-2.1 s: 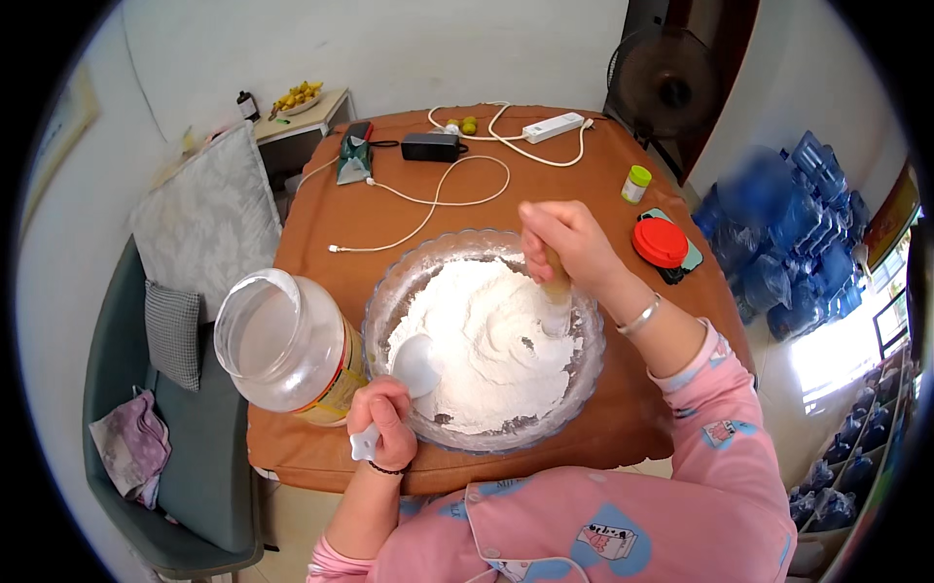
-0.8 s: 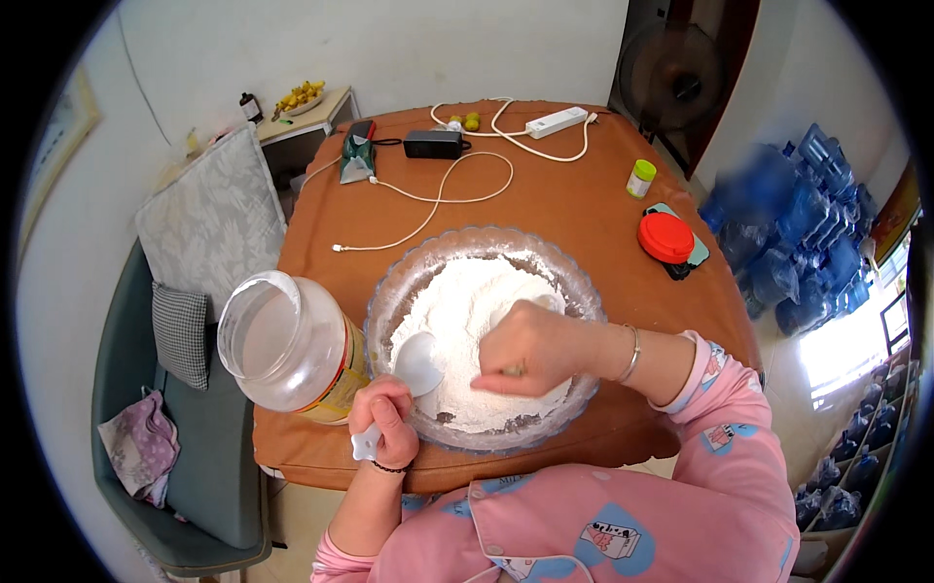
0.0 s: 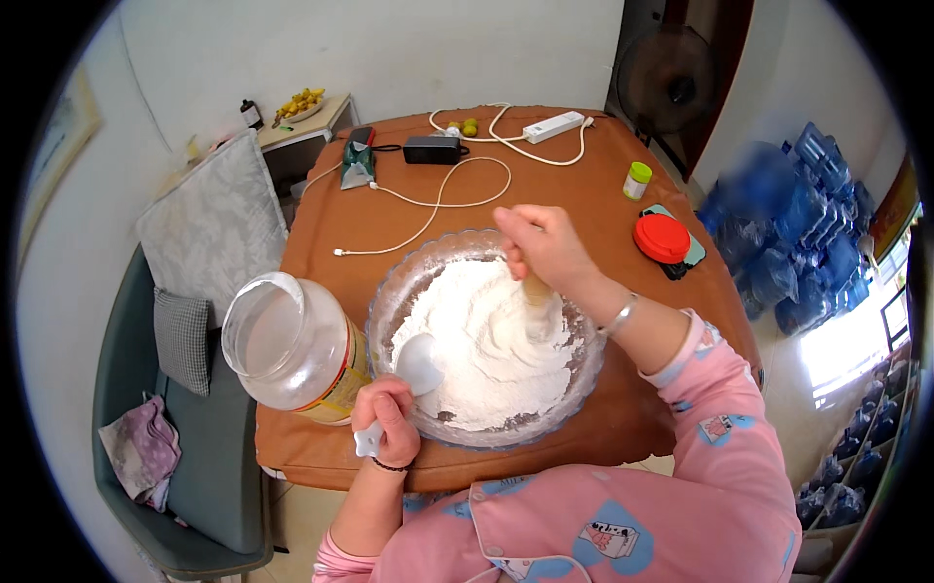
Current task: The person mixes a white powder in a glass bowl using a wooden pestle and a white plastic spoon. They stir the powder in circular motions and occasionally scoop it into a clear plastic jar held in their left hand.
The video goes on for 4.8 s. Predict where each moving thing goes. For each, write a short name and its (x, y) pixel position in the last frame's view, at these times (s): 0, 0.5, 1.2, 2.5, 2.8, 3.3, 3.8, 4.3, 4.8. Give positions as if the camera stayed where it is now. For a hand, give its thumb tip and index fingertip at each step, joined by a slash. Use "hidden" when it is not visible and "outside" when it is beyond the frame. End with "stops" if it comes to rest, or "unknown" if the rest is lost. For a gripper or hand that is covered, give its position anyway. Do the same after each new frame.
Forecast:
wooden pestle: (536, 284) (480, 295) (474, 322) (478, 303) (486, 296) (486, 327) (515, 303) (445, 353) (534, 327)
right hand: (498, 212)/(508, 250) (439, 299)/(462, 318) (433, 328)/(458, 336) (437, 309)/(448, 321) (444, 297)/(460, 311) (446, 338)/(469, 349) (474, 236)/(487, 268) (415, 362)/(434, 364) (494, 263)/(513, 298)

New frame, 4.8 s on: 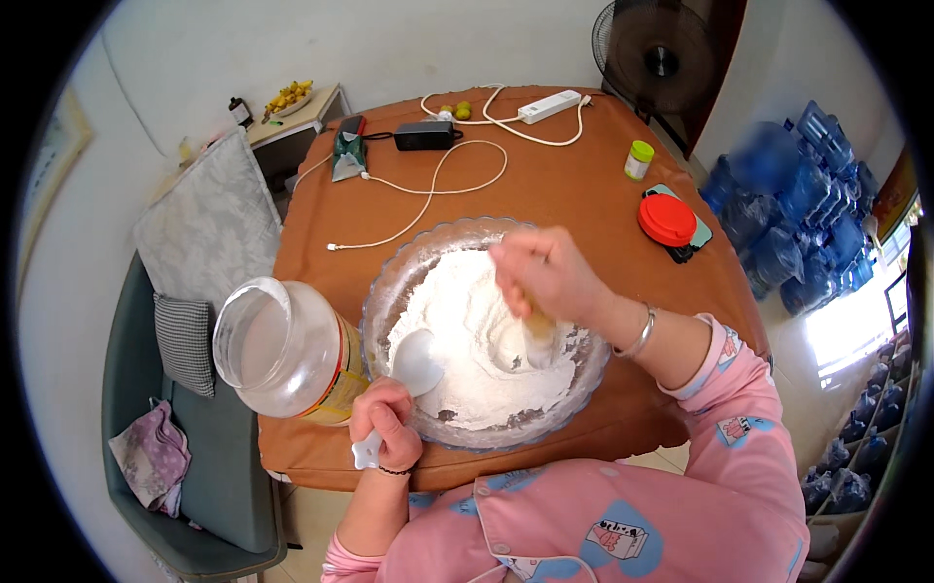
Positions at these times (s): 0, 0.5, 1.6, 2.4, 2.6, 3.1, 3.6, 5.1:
wooden pestle: (539, 321) (514, 301) (537, 302) (527, 317) (524, 351) (515, 301) (510, 347) (541, 333)
right hand: (494, 253)/(515, 290) (469, 219)/(480, 254) (515, 219)/(523, 263) (475, 246)/(508, 289) (476, 303)/(514, 339) (478, 221)/(493, 257) (435, 306)/(476, 337) (486, 278)/(517, 312)

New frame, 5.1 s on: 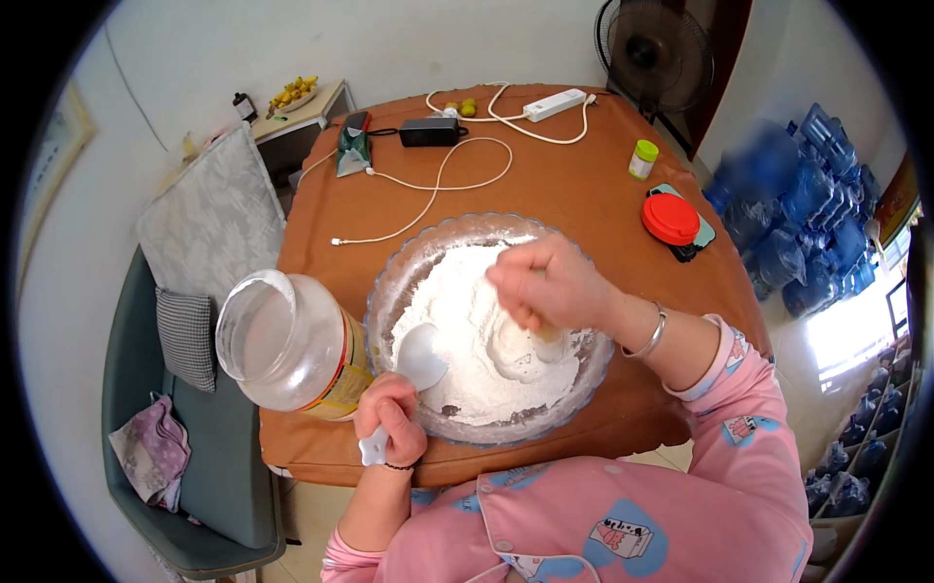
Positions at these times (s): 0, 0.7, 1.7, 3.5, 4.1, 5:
wooden pestle: (547, 328) (508, 320) (481, 325) (506, 313) (530, 336) (501, 325)
right hand: (492, 272)/(523, 307) (456, 258)/(479, 291) (435, 330)/(466, 342) (461, 235)/(479, 275) (471, 269)/(497, 308) (455, 252)/(474, 289)

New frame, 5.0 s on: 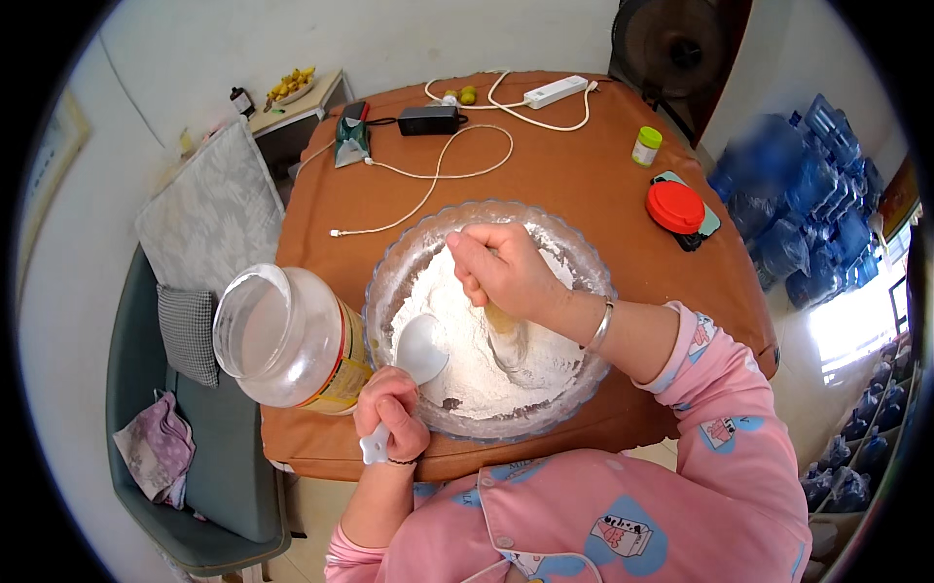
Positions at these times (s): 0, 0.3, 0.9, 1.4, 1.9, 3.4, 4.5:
wooden pestle: (501, 316) (531, 324) (511, 292) (503, 295) (531, 316) (509, 293) (505, 361)
right hand: (452, 242)/(473, 281) (495, 246)/(516, 291) (473, 209)/(486, 248) (449, 247)/(474, 274) (500, 255)/(530, 294) (453, 225)/(475, 260) (432, 312)/(458, 339)

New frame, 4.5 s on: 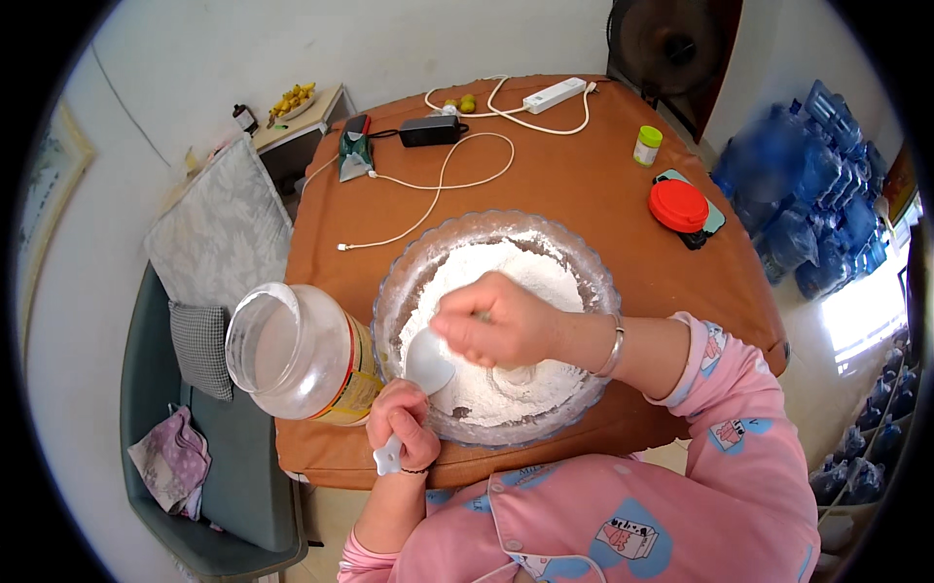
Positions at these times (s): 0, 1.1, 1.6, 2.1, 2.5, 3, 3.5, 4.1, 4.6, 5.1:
wooden pestle: (509, 367) (502, 334) (519, 298) (503, 351) (529, 286) (489, 367) (518, 266) (493, 358) (522, 252) (514, 275)
right hand: (436, 322)/(463, 347) (433, 278)/(460, 306) (468, 241)/(491, 272) (466, 358)/(494, 358) (473, 244)/(499, 270) (460, 377)/(485, 370) (476, 207)/(499, 242) (458, 362)/(487, 358) (461, 198)/(487, 228) (468, 285)/(496, 299)

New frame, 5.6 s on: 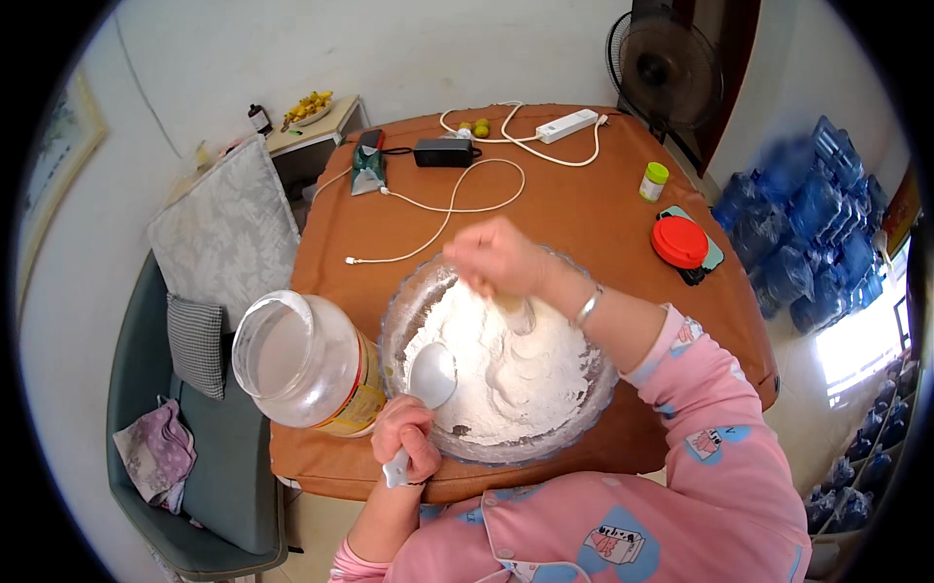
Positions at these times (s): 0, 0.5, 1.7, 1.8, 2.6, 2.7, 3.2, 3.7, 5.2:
wooden pestle: (511, 299) (537, 283) (524, 295) (493, 390) (531, 375) (519, 363) (521, 291) (528, 278) (543, 279)
right hand: (445, 267)/(465, 287) (496, 252)/(518, 275) (483, 311)/(507, 324) (473, 395)/(496, 389) (484, 434)/(504, 428) (482, 377)/(505, 380) (476, 259)/(503, 282) (490, 241)/(508, 265) (504, 276)/(522, 290)

